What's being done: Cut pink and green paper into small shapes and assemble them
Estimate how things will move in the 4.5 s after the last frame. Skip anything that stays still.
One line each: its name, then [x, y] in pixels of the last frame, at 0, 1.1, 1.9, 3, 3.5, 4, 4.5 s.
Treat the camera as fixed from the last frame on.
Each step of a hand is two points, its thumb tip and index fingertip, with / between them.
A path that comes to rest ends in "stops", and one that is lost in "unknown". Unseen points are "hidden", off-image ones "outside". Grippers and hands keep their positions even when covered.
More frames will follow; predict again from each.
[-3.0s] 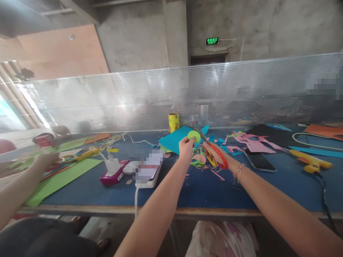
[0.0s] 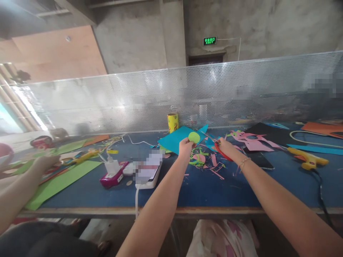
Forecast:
red and yellow scissors: [217, 146] [219, 155] [229, 154] stops
green paper circle: [194, 138] [197, 147] [195, 141] [200, 139] [200, 140] stops
pink paper circle: [200, 158] [200, 158] [206, 141] [204, 143] [206, 142] [203, 142] [206, 144]
left hand: [196, 142]/[195, 139] [196, 149]/[192, 151] [194, 144]/[193, 147] [203, 143]/[203, 144] [206, 143]/[205, 144] [205, 141]/[205, 143] [208, 145]/[206, 145]
right hand: [212, 147]/[216, 145] [211, 149]/[214, 147] [209, 144]/[211, 145] [202, 149]/[202, 147] [207, 143]/[208, 138] [206, 142]/[200, 135] [205, 143]/[204, 137]

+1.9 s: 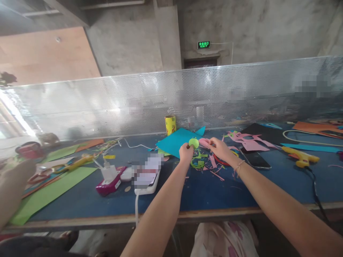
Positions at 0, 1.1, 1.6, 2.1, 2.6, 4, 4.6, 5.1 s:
green paper circle: [193, 143] [198, 141] [199, 142] [199, 143] [200, 144] [202, 143] [197, 143] [201, 144]
left hand: [193, 147]/[192, 149] [202, 145]/[202, 146] [205, 144]/[204, 146] [203, 143]/[203, 145] [207, 146]/[205, 147] [205, 146]/[206, 146] [199, 144]/[197, 143] [202, 145]/[200, 142]
right hand: [208, 146]/[210, 147] [201, 151]/[201, 149] [206, 145]/[207, 139] [205, 144]/[198, 137] [204, 145]/[203, 139] [207, 142]/[206, 142] [207, 145]/[204, 141] [208, 148]/[204, 141]

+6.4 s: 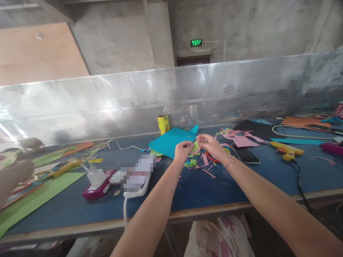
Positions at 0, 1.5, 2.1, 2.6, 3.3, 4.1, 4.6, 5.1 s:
red and yellow scissors: [215, 156] [211, 140] [204, 142] [204, 141] stops
green paper circle: [196, 147] [189, 143] [192, 142] stops
pink paper circle: [198, 145] [191, 140] [192, 140] stops
left hand: [195, 145]/[193, 144] [190, 142]/[185, 144] [194, 142]/[188, 143] [195, 144]/[192, 142] [194, 143]/[191, 142] [195, 144]/[193, 144] [196, 143]/[193, 143] [197, 142]/[195, 143]
right hand: [198, 143]/[197, 139] [207, 139]/[211, 132] [195, 145]/[198, 140] [196, 143]/[199, 139] [195, 144]/[199, 139] [196, 143]/[200, 138] stops

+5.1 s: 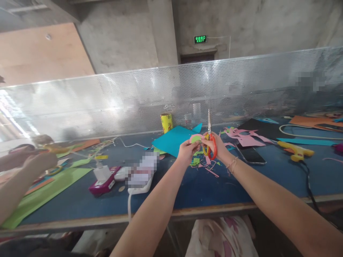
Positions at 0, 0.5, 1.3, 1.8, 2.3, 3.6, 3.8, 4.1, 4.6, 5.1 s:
red and yellow scissors: [210, 138] [209, 138] [201, 148] stops
green paper circle: [196, 140] [196, 140] [182, 134] stops
pink paper circle: [197, 137] [197, 137] [180, 132] stops
left hand: [200, 141]/[198, 141] [198, 141]/[197, 142] [185, 134]/[183, 136] stops
right hand: [199, 140]/[204, 136] [199, 140]/[203, 136] [193, 143]/[196, 149] [192, 146]/[196, 149] [193, 144]/[196, 150] [193, 143]/[196, 149] stops

